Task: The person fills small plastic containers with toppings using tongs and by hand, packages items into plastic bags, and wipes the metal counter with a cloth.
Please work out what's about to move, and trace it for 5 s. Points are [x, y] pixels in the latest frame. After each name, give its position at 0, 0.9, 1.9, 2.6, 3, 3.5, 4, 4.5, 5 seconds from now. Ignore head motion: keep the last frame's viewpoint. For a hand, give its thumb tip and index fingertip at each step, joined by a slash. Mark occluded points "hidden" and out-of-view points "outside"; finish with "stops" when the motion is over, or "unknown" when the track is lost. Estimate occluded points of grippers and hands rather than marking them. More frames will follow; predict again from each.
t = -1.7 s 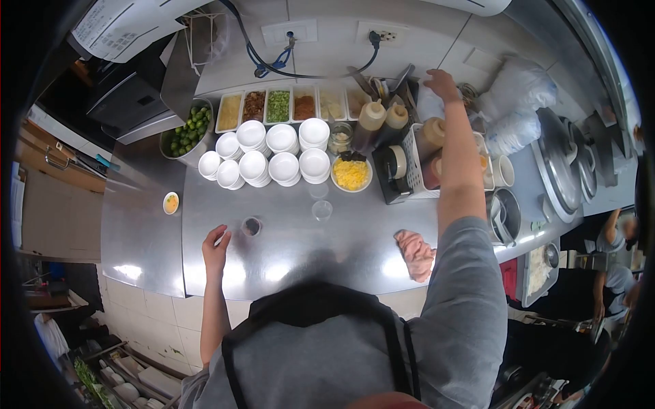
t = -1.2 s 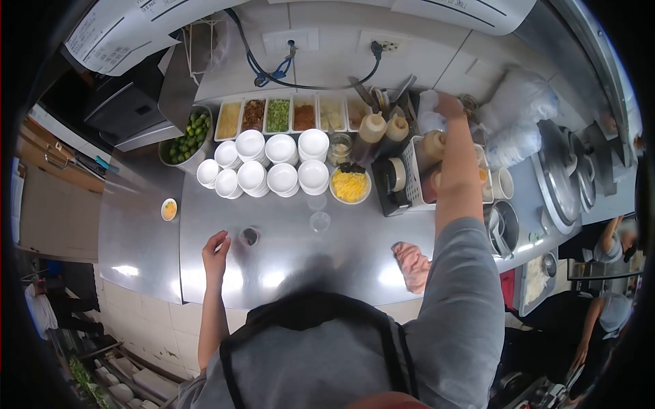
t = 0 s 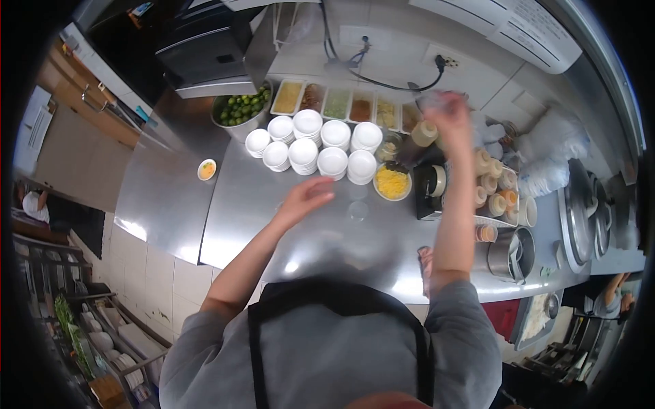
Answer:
clear plastic portion cup: [432, 103] [284, 98] [314, 90] [312, 90] [306, 88] [295, 87] [289, 88] [302, 91] [306, 91]
left hand: [330, 193]/[331, 176] [265, 95]/[273, 94] [305, 84]/[311, 86] [305, 82]/[312, 86] [287, 82]/[295, 82] [276, 87]/[282, 86] [273, 86]/[277, 86] [284, 85]/[290, 86] [286, 89]/[292, 89]
right hand: [428, 111]/[440, 95] [327, 105]/[325, 103] [323, 84]/[317, 83] [324, 87]/[320, 84] [334, 91]/[333, 91] [312, 93]/[310, 89] [315, 91]/[312, 92] [309, 76]/[310, 77] [307, 80]/[308, 81]

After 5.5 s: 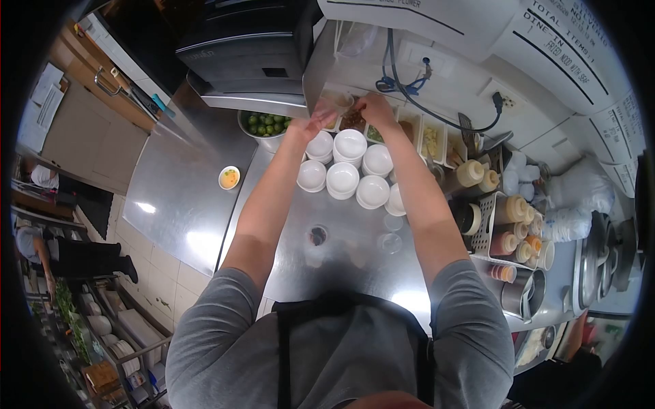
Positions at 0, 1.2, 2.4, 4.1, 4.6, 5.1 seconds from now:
clear plastic portion cup: [343, 101] [346, 111] [340, 226] [301, 252] [299, 254] [311, 252]
clear plastic cup lid: hidden hidden [315, 223] [273, 255] [271, 257] [282, 252]
pink wiping cloth: hidden hidden [452, 317] [410, 351] [365, 270] [369, 312]
left hand: [319, 98]/[325, 98] [325, 102]/[331, 101] [310, 216]/[324, 211] [273, 250]/[286, 246] [271, 252]/[284, 246] [283, 248]/[295, 245]
right hand: [360, 104]/[359, 100] [351, 103]/[351, 100] [473, 287]/[475, 280] [411, 360]/[404, 358] [361, 273]/[366, 265] [371, 324]/[369, 319]

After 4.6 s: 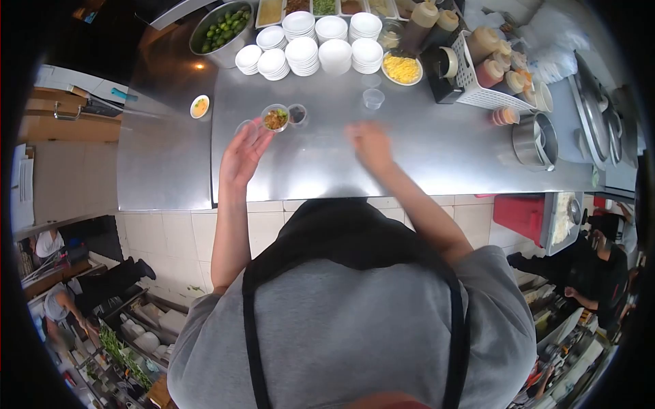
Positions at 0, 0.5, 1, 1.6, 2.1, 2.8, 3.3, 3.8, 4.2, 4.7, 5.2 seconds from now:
clear plastic portion cup: [275, 119] [287, 112] [310, 103] [281, 101] [295, 92] [333, 102] [331, 107] [344, 92] [351, 85] [344, 86] [345, 81]
clear plastic cup lid: [248, 132] [258, 123] [281, 111] [259, 112] [270, 102] [306, 107] [301, 112] [315, 97] [322, 88] stops
pink wiping cloth: [358, 137] [380, 185] [445, 175] [411, 140] stops
metal tongs: hidden hidden hidden hidden [538, 134] [433, 61] [421, 56] [440, 45] [426, 53] [421, 59] [434, 39]
left hand: [244, 124]/[258, 118] [256, 117]/[268, 113] [279, 102]/[291, 100] [255, 104]/[265, 101] [269, 95]/[280, 92] [302, 96]/[314, 95] [302, 102]/[314, 102] [316, 87]/[328, 88] [325, 76]/[336, 78] [317, 79]/[327, 80] [318, 76]/[328, 76]
right hand: [353, 136]/[356, 127] [384, 191]/[381, 186] [462, 167]/[459, 162] [538, 86]/[539, 82] [540, 132]/[545, 138] [445, 61]/[445, 57] [436, 55]/[434, 54] [455, 44]/[456, 39] [438, 54]/[437, 49] [434, 58]/[434, 54] [451, 38]/[451, 32]

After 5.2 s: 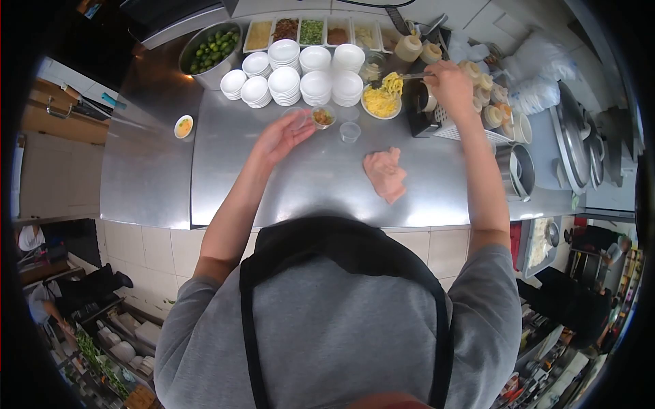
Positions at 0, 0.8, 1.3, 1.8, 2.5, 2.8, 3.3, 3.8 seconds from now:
clear plastic portion cup: [322, 117] [336, 106] [335, 105] [332, 105] [321, 112] stops
clear plastic cup lid: [297, 122] [312, 111] [311, 110] [308, 111] [298, 117] stops
metal tongs: [413, 77] [413, 29] [380, 51] [409, 43] [395, 88] [394, 87] [403, 77] [410, 65]
clump of yellow egg strips: hidden hidden hidden hidden hidden hidden [384, 83] [381, 70]
left hand: [296, 111]/[307, 110] [310, 99]/[322, 100] [305, 96]/[321, 96] [304, 99]/[318, 98] [295, 106]/[307, 106] stops
right hand: [430, 76]/[430, 70] [443, 34]/[443, 21] [410, 50]/[410, 41] [440, 49]/[439, 41] [408, 87]/[410, 82] [407, 86]/[409, 81] [424, 72]/[425, 70] [432, 67]/[432, 61]

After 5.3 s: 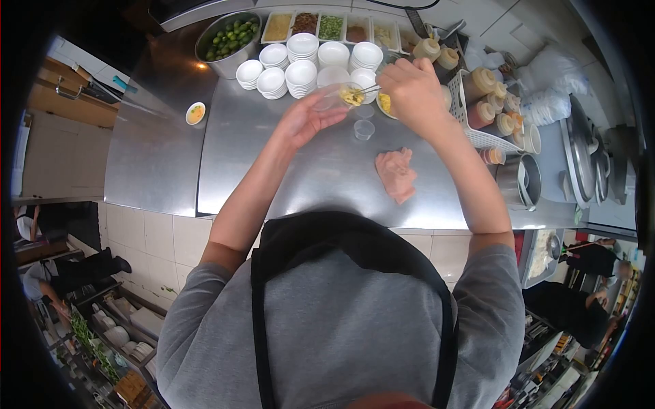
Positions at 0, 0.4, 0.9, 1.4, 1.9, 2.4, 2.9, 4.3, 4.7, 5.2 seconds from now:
clear plastic portion cup: [351, 96] [351, 97] [352, 99] [352, 101] [353, 97] [350, 93] [356, 98] [356, 108] [359, 109] [361, 112]
clear plastic cup lid: [325, 100] [325, 101] [325, 103] [325, 104] [327, 103] [324, 102] [330, 102] [327, 111] stops
metal tongs: [370, 89] [370, 88] [377, 88] [385, 84] [386, 94] [381, 106] [386, 107] [403, 104] [408, 97] [391, 109]
clump of yellow egg strips: [352, 95] [350, 99] [351, 100] [352, 101] [353, 97] [350, 91] [356, 97] [356, 107] [359, 108] [361, 111]
right hand: [393, 87]/[389, 84] [397, 84]/[389, 79] [399, 79]/[401, 71] [393, 76]/[407, 91] [401, 89]/[399, 99] [397, 109]/[400, 112] [410, 112]/[409, 110] [428, 108]/[430, 115] [418, 109]/[417, 98] [403, 117]/[396, 107]

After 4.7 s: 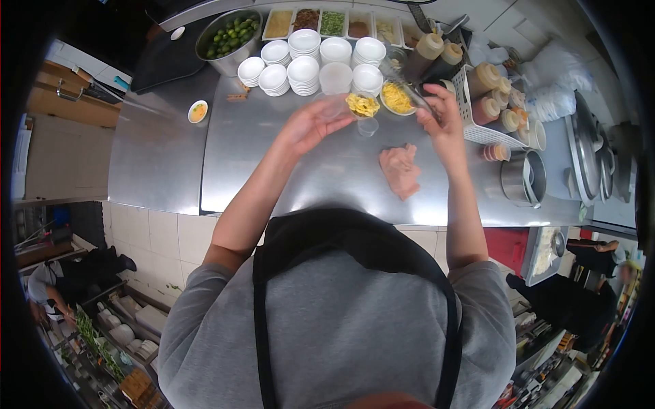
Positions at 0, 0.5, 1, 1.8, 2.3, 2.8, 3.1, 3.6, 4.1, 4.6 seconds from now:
clear plastic portion cup: [362, 105] [364, 108] [364, 108] [363, 107] [363, 108] [359, 107] [348, 112] [350, 121] [344, 137] [354, 128]
clear plastic cup lid: [333, 108] [334, 110] [335, 110] [334, 111] [333, 111] [330, 111] [321, 112] [314, 122] [306, 138] [314, 126]
metal tongs: [411, 93] [395, 105] [402, 104] [410, 110] [410, 108] [502, 122] [532, 174] hidden hidden hidden
clump of yellow egg strips: [362, 104] [364, 107] [364, 107] [363, 106] [363, 107] [360, 106] [349, 111] [350, 120] [344, 135] [354, 127]
left hand: [330, 96]/[346, 94] [334, 97]/[348, 97] [333, 96]/[349, 97] [333, 97]/[348, 99] [332, 98]/[348, 100] [330, 100]/[346, 100] [321, 103]/[335, 104] [314, 112]/[331, 108] [309, 127]/[326, 123] [301, 116]/[323, 117]
right hand: [422, 105]/[421, 94] [406, 113]/[400, 103] [416, 111]/[411, 99] [427, 116]/[423, 106] [429, 116]/[427, 105] [496, 129]/[503, 119] [534, 177]/[539, 182] [405, 136]/[426, 101] [341, 150]/[357, 104] [348, 139]/[370, 98]

